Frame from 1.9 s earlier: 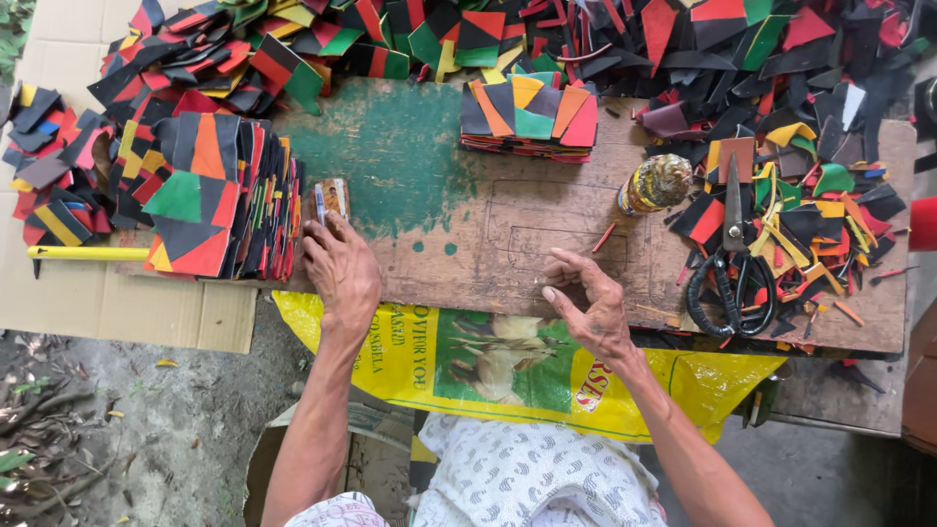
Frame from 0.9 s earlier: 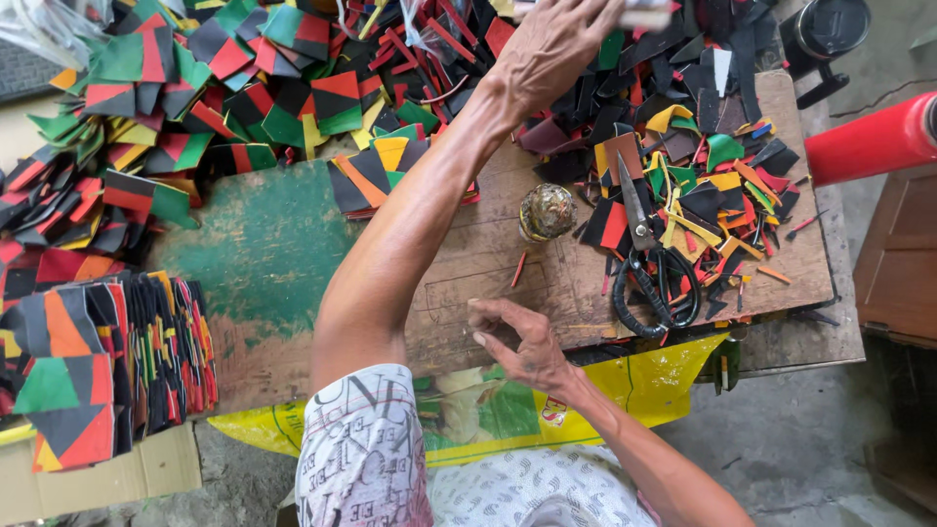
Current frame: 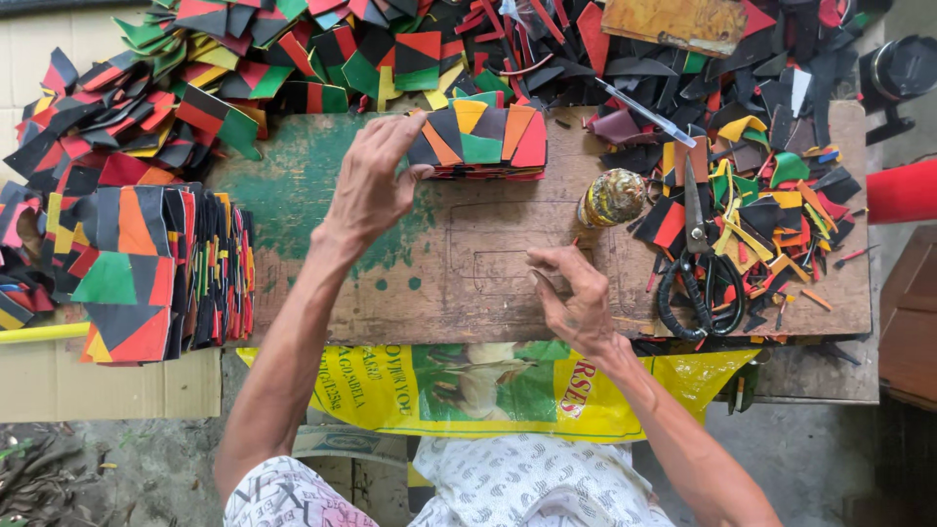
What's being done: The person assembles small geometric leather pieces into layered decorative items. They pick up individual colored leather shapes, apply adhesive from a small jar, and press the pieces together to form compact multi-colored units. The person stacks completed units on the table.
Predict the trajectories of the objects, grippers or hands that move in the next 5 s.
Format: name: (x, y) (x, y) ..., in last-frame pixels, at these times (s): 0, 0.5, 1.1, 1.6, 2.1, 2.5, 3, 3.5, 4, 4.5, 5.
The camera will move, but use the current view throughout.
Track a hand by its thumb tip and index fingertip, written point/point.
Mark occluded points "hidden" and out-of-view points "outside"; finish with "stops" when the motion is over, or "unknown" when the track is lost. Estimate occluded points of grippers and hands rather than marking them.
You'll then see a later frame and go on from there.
small glass glue jar: (602, 208) (606, 207) (557, 252) (686, 213) (584, 229) (557, 235) (543, 237) stops
glue-crusted jar lid: (618, 195) (612, 196) (557, 243) (569, 250) hidden hidden hidden hidden (584, 259) stops
black tapered leather piece: (420, 148) (420, 148) (420, 148) (420, 148) (420, 148) (420, 148) (404, 127) (415, 213) (446, 253) (480, 268) (495, 270)
left hand: (425, 165)/(422, 114) (598, 244)/(622, 161) (579, 266)/(547, 211) (571, 255)/(578, 222) (448, 186)/(437, 155) (415, 161)/(412, 106) (399, 127)/(412, 102) (404, 209)/(402, 191) (441, 261)/(436, 242) (476, 278)/(471, 253) (493, 286)/(492, 253)
right hand: (538, 278)/(535, 258) (570, 239)/(649, 147) (545, 274)/(608, 195) (636, 221)/(732, 166) (551, 242)/(609, 167) (539, 262)/(577, 168) (536, 267)/(579, 165) (592, 249)/(561, 230) (604, 263)/(565, 243) (597, 255)/(563, 239) (582, 252)/(564, 264)

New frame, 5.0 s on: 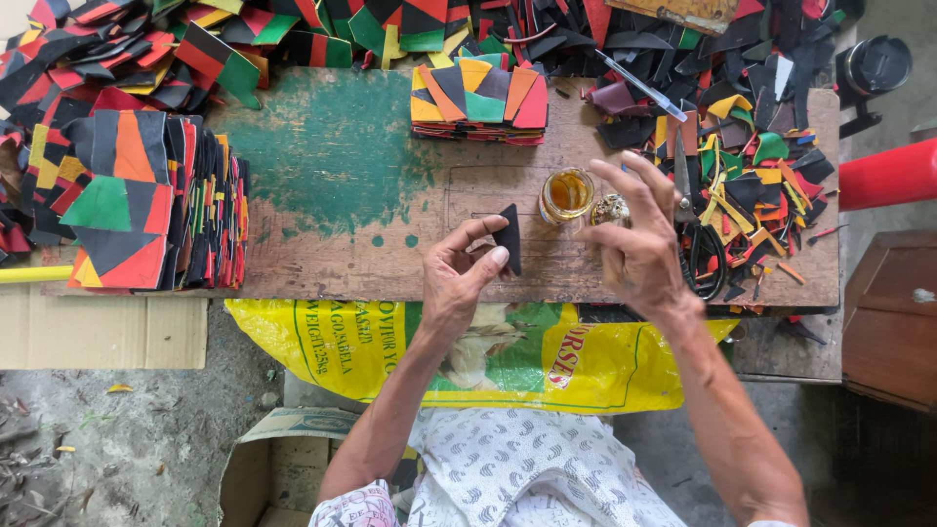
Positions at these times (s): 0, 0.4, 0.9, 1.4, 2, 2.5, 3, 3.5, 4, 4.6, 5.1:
black tapered leather piece: (508, 239) (530, 241) (532, 243) (514, 224) (526, 239) (490, 218) (475, 221) (484, 201) (490, 186) stops
orange leather strip: (441, 95) (441, 95) (441, 95) (441, 95) (441, 95) (441, 95) (441, 95) (441, 95) (441, 95) (432, 83) (378, 43)
left hand: (505, 255)/(504, 224) (524, 263)/(523, 224) (527, 265)/(526, 225) (513, 247)/(507, 210) (525, 260)/(522, 221) (502, 236)/(488, 201) (487, 237)/(475, 202) (489, 210)/(490, 180) (492, 187)/(485, 168) (451, 118)/(454, 76) (373, 68)/(375, 46)
right hand: (594, 226)/(576, 237) (542, 262)/(545, 208) (545, 265)/(545, 209) (533, 284)/(528, 245) (538, 263)/(540, 211) (521, 285)/(521, 250) (525, 284)/(514, 260) (594, 219)/(572, 208) (601, 224)/(578, 215) (605, 222)/(580, 214) (601, 234)/(576, 214)

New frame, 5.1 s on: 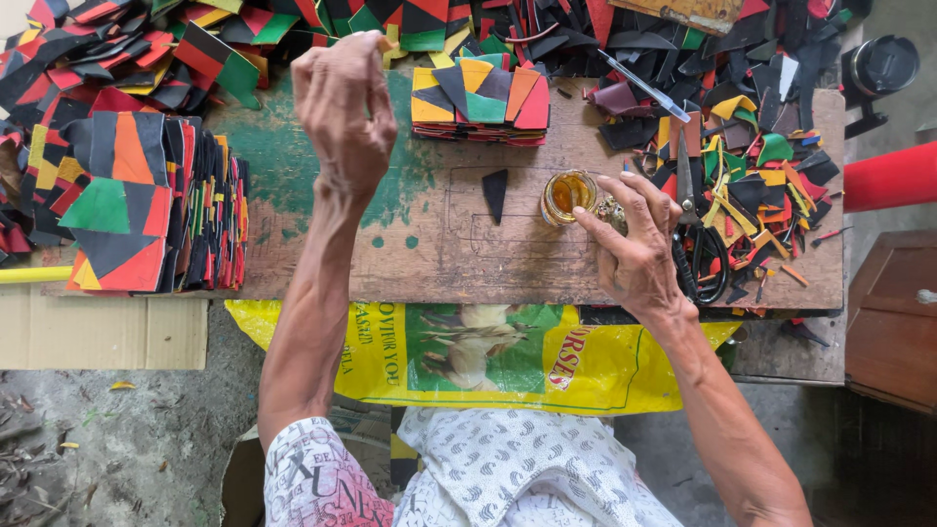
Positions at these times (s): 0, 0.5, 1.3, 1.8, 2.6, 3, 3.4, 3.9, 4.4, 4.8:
orange leather strip: (382, 44) (531, 232) (533, 235) (520, 214) (517, 213) (502, 221) (493, 211) (535, 218) (537, 232) (538, 232)
left hand: (377, 69)/(379, 47) (519, 227)/(515, 199) (528, 252)/(526, 204) (518, 236)/(511, 186) (513, 232)/(502, 184) (487, 220)/(469, 188) (480, 222)/(472, 193) (529, 251)/(529, 220) (529, 253)/(533, 216) (530, 252)/(537, 215)
right hand: (602, 235)/(578, 216) (549, 246)/(553, 200) (551, 257)/(545, 207) (540, 281)/(533, 244) (543, 288)/(536, 257) (601, 221)/(579, 214) (610, 212)/(587, 210) (535, 241)/(587, 185) (542, 242)/(557, 198) (546, 244)/(555, 202)

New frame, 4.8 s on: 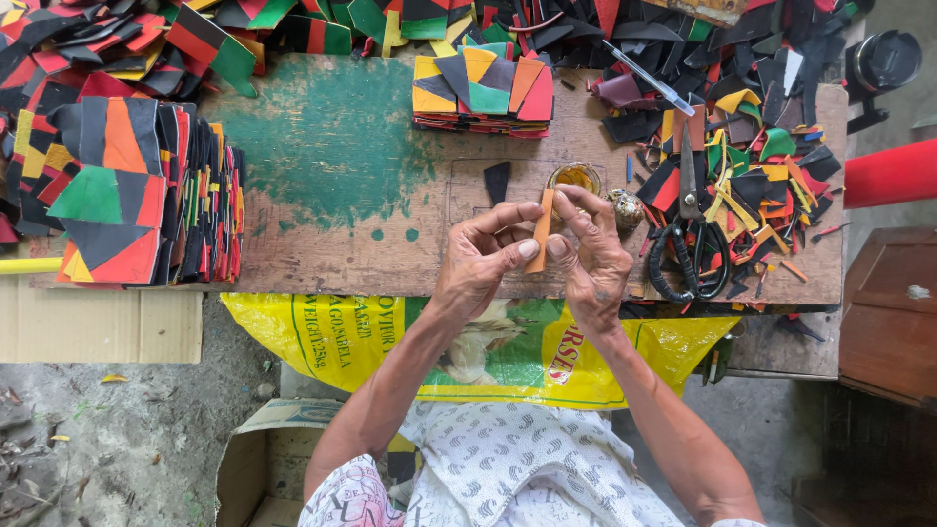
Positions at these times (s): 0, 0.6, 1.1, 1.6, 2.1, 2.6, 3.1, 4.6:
orange leather strip: (540, 230) (536, 225) (521, 214) (445, 216) (490, 185) (506, 190) (505, 180) (505, 180)
dark triangular leather piece: (454, 76) (454, 76) (454, 76) (454, 76) (454, 76) (454, 76) (454, 76) (505, 191)
left hand: (531, 249)/(537, 212) (526, 243)/(529, 206) (510, 230)/(511, 192) (437, 247)/(463, 194) (482, 201)/(476, 174) (492, 201)/(498, 176) (485, 156)/(478, 147) (502, 201)/(499, 185)
right hand: (547, 241)/(557, 199) (570, 257)/(569, 204) (539, 283)/(530, 248) (593, 221)/(589, 199) (604, 219)/(579, 209) (599, 216)/(579, 211) (600, 216)/(577, 214) (570, 233)/(569, 198)

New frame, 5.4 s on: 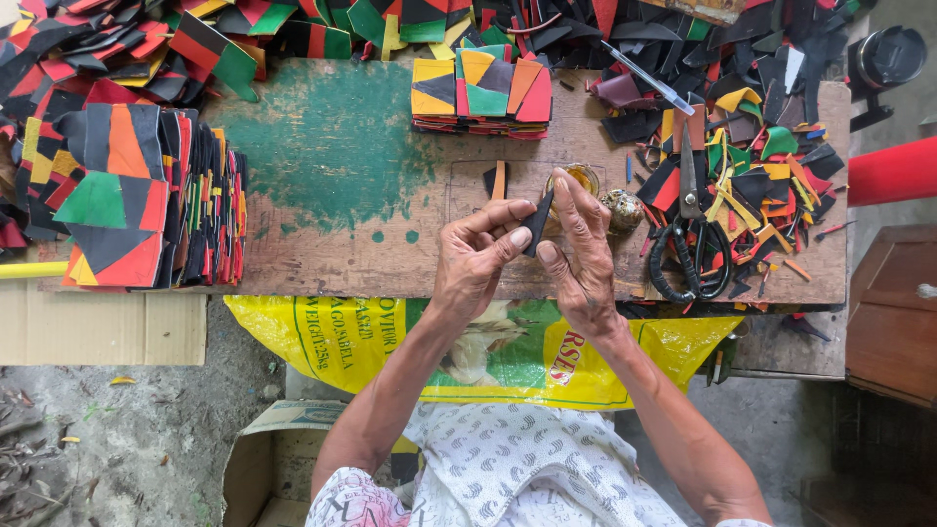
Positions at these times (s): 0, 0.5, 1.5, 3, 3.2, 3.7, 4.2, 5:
dark triangular leather piece: (536, 224) (524, 204) (516, 201) (534, 224) (525, 216) (534, 226) (517, 205) (520, 213)
left hand: (525, 238)/(526, 208) (511, 221)/(513, 191) (506, 216)/(503, 186) (527, 239)/(528, 201) (517, 233)/(517, 196) (528, 242)/(530, 203) (510, 219)/(508, 183) (511, 228)/(509, 192)
right hand: (540, 246)/(561, 185) (526, 262)/(528, 225) (536, 280)/(528, 247) (540, 262)/(553, 189) (540, 271)/(540, 211) (543, 264)/(551, 197) (544, 268)/(531, 234) (595, 222)/(587, 204)

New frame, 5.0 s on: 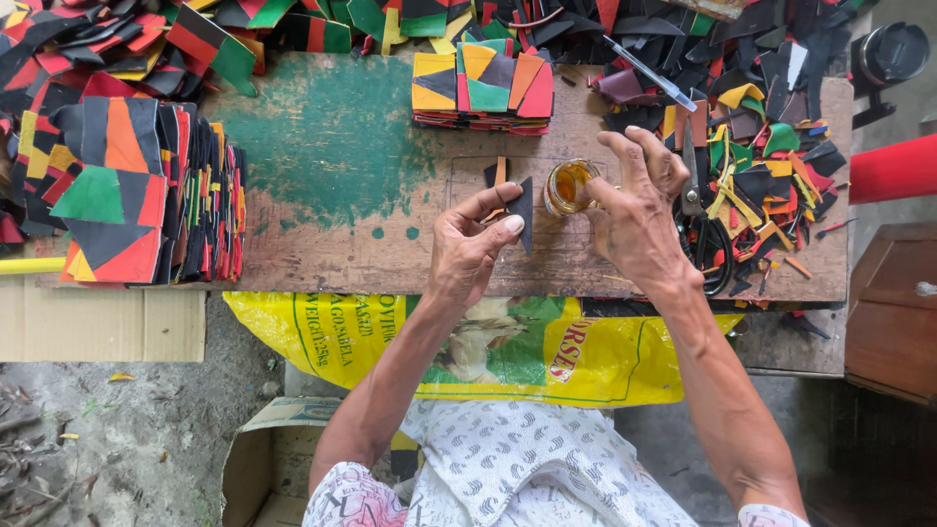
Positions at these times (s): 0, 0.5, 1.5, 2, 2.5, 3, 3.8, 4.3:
dark triangular leather piece: (523, 211) (532, 213) (516, 196) (509, 191) (490, 187) stops
left hand: (514, 226)/(512, 190) (524, 228)/(524, 192) (510, 212)/(505, 176) (510, 204)/(495, 169) (488, 192)/(490, 167) (494, 196)/(493, 170) (477, 109)/(457, 64) (480, 111)/(481, 48)
right hand: (598, 220)/(590, 202) (550, 259)/(555, 177) (546, 276)/(539, 224) (532, 283)/(534, 216) (602, 251)/(580, 221) (617, 228)/(581, 197) (616, 217)/(591, 204) (612, 213)/(588, 209)

